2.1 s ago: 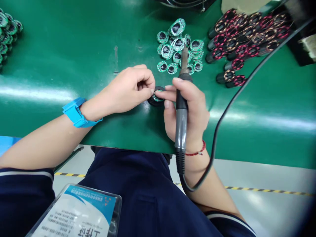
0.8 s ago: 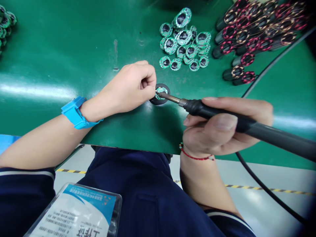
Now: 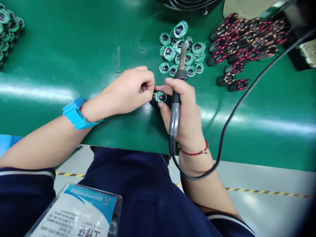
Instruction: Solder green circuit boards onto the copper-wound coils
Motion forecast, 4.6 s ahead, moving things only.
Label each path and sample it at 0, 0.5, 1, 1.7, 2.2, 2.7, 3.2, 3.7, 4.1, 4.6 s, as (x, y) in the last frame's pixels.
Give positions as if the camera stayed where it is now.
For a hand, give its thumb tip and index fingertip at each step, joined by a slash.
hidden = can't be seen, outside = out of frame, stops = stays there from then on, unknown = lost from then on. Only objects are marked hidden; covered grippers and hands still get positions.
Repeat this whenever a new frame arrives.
soldering iron: (176, 100) (177, 100) (181, 107) (227, 117) (231, 120) (230, 120) (178, 99) (178, 99) (176, 97) (196, 99)
coil with green circuit board: (159, 97) (159, 96) (160, 97) (159, 96) (159, 96) (160, 96) (159, 96) (157, 96) (158, 96) (164, 92)
left hand: (144, 92)/(147, 96) (150, 95)/(152, 96) (153, 93)/(153, 96) (148, 91)/(149, 95) (148, 90)/(149, 95) (147, 90)/(148, 96) (147, 91)/(149, 95) (150, 104)/(164, 87) (150, 105)/(164, 88) (158, 97)/(160, 96)
right hand: (158, 104)/(162, 81) (156, 104)/(166, 77) (161, 105)/(168, 82) (211, 111)/(214, 84) (226, 113)/(208, 93) (226, 114)/(208, 92) (156, 104)/(169, 79) (157, 103)/(169, 79) (158, 103)/(166, 77) (165, 105)/(186, 81)

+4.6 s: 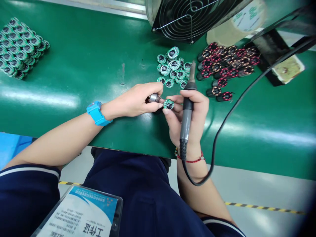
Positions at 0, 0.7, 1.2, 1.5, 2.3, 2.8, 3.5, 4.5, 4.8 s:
soldering iron: (188, 107) (179, 113) (178, 109) (236, 100) (198, 103) (181, 106) (189, 103) (210, 105) (188, 106)
coil with green circuit board: (162, 101) (161, 108) (144, 87) (115, 59) (113, 57) stops
copper-wound coil: (213, 92) (213, 92) (213, 92) (215, 92) (184, 102) (163, 105) (161, 104) (160, 103) (155, 104)
round green circuit board: (161, 80) (161, 80) (161, 80) (161, 80) (161, 80) (161, 80) (162, 80) (185, 100) (165, 106)
left hand: (157, 105)/(159, 104) (164, 102)/(173, 104) (142, 90)/(147, 84) (111, 56)/(113, 50) (153, 99)/(157, 95) (162, 94)/(151, 104) (154, 83)/(158, 81) (156, 108)/(164, 98) (155, 106)/(156, 102)
right hand: (163, 112)/(179, 93) (157, 114)/(171, 98) (164, 109)/(167, 94) (214, 102)/(223, 84) (174, 107)/(190, 87) (162, 112)/(169, 93) (167, 110)/(178, 90) (174, 107)/(203, 87) (160, 113)/(180, 90)

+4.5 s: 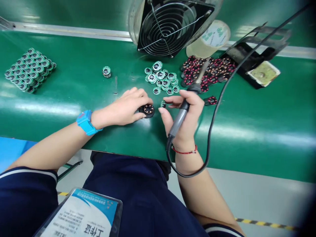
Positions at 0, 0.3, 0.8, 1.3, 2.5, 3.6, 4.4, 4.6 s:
soldering iron: (184, 108) (167, 109) (162, 108) (163, 109) (185, 127) (185, 127) (159, 113) (161, 119)
round green circuit board: (163, 104) (148, 110) (147, 108) (149, 108) stops
left hand: (145, 113)/(152, 104) (145, 111)/(146, 107) (141, 108)/(143, 109) (145, 108)/(147, 109) (142, 105)/(143, 107) (143, 106)/(143, 107) (143, 111)/(144, 111) (146, 110)/(145, 111)
right hand: (158, 111)/(175, 94) (146, 117)/(158, 97) (146, 115)/(152, 94) (148, 112)/(154, 93) (181, 123)/(178, 111) (179, 124)/(181, 111) (147, 115)/(150, 97) (149, 118)/(151, 100)

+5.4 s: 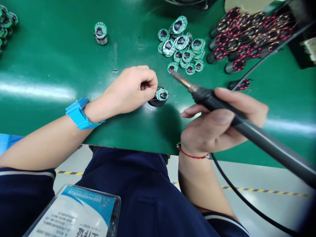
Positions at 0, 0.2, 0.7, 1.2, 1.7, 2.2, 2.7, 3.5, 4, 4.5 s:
soldering iron: (237, 121) (239, 127) (230, 125) (195, 105) (176, 98) (183, 109) (203, 113) (231, 125) (191, 103) (190, 103)
left hand: (150, 91)/(150, 96) (151, 91)/(151, 95) (151, 91)/(151, 95) (150, 90)/(151, 95) (147, 97)/(150, 99) (156, 93)/(155, 96) (151, 90)/(151, 96) (150, 91)/(151, 96) (149, 91)/(151, 96) (155, 102)/(165, 92)
right hand: (223, 115)/(223, 88) (242, 121)/(214, 100) (226, 117)/(207, 98) (176, 102)/(187, 75) (153, 103)/(166, 77) (159, 107)/(169, 82) (184, 104)/(197, 77) (228, 117)/(207, 99) (175, 101)/(191, 76) (163, 104)/(181, 79)

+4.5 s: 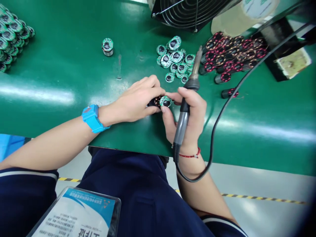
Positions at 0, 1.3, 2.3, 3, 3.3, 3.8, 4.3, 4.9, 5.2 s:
soldering iron: (185, 109) (196, 117) (188, 106) (171, 109) (190, 110) (211, 132) (253, 91) (183, 101) (186, 107)
copper-wound coil: (156, 101) (167, 98) (160, 100) (159, 101) (128, 79) (103, 55) (107, 55) (114, 56) (114, 56)
round green circuit board: (165, 101) (173, 103) (166, 97) (163, 99) (130, 78) (104, 51) (108, 51) (112, 52) (112, 52)
red copper-wound coil: (230, 93) (230, 93) (230, 93) (230, 93) (230, 93) (230, 93) (236, 90) (162, 93) (164, 101)
left hand: (155, 107)/(163, 98) (165, 96)/(172, 92) (160, 94)/(171, 94) (160, 96)/(166, 98) (129, 77)/(130, 76) (112, 51)/(109, 39) (134, 65)/(132, 44) (168, 91)/(162, 100) (170, 85)/(156, 104)
right hand: (162, 109)/(178, 88) (167, 112)/(187, 98) (163, 105)/(182, 90) (158, 107)/(158, 94) (170, 109)/(182, 88) (196, 120)/(197, 105) (229, 97)/(243, 78) (156, 107)/(165, 78) (163, 108)/(165, 86)

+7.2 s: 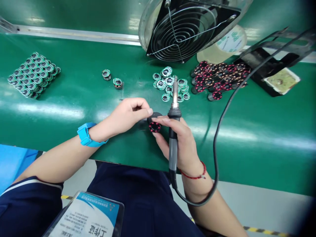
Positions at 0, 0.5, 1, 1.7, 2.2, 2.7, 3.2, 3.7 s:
soldering iron: (173, 135) (172, 125) (194, 124) (204, 126) (177, 126) (173, 125) stops
red copper-wound coil: (155, 126) (157, 120) (160, 122) (160, 122) (150, 122) stops
round green circuit board: (165, 97) (165, 97) (166, 97) (181, 115) (158, 124) (158, 121) stops
left hand: (152, 111)/(146, 116) (145, 100)/(142, 104) (163, 98)/(163, 95) (170, 118)/(170, 112) (151, 122)/(153, 119) (151, 117)/(151, 121) (153, 118)/(154, 121) (152, 116)/(154, 119)
right hand: (155, 132)/(155, 119) (157, 125)/(160, 111) (178, 119)/(182, 106) (175, 122)/(202, 105) (158, 129)/(168, 109) (158, 127)/(162, 108) (156, 122)/(159, 110) (159, 120)/(163, 109)

